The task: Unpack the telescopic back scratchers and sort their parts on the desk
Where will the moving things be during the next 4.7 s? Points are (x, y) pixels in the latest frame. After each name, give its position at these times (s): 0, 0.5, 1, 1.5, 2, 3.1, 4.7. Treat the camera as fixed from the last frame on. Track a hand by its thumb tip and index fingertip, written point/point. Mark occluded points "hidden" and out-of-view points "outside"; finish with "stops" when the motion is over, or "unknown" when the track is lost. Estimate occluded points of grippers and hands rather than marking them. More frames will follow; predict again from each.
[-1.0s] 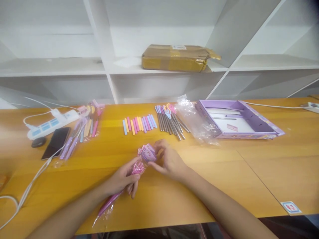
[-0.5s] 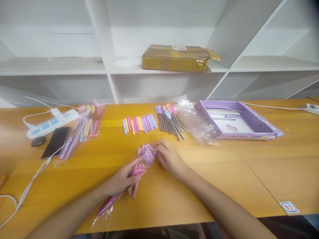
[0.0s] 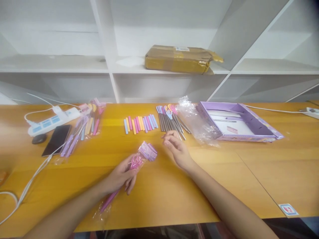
pink telescopic back scratcher: (130, 171) (133, 177) (132, 177) (132, 179) (133, 179) (160, 173) (156, 165)
pink handle sleeve: (109, 200) (111, 204) (108, 203) (109, 202) (109, 200) (145, 186) (137, 168)
clear plastic wrapper: (119, 187) (120, 192) (119, 191) (120, 192) (121, 191) (178, 152) hidden
purple label card: (149, 152) (149, 155) (150, 157) (151, 160) (164, 151) (149, 154) (149, 154)
left hand: (140, 169)/(142, 155) (142, 174)/(144, 160) (143, 177)/(144, 160) (143, 179)/(146, 164) (143, 182)/(148, 166) (148, 197)/(150, 191) (138, 170)/(136, 171)
right hand: (164, 142)/(163, 146) (155, 158)/(153, 155) (158, 152)/(156, 153) (157, 151)/(156, 155) (165, 143)/(164, 149) (205, 131)/(189, 139) (139, 161)/(149, 176)

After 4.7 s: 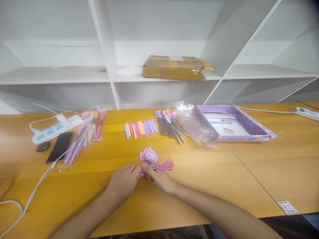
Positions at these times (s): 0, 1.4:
pink telescopic back scratcher: (159, 168) (209, 121)
right hand: (142, 165)/(152, 178) (193, 123)/(198, 135)

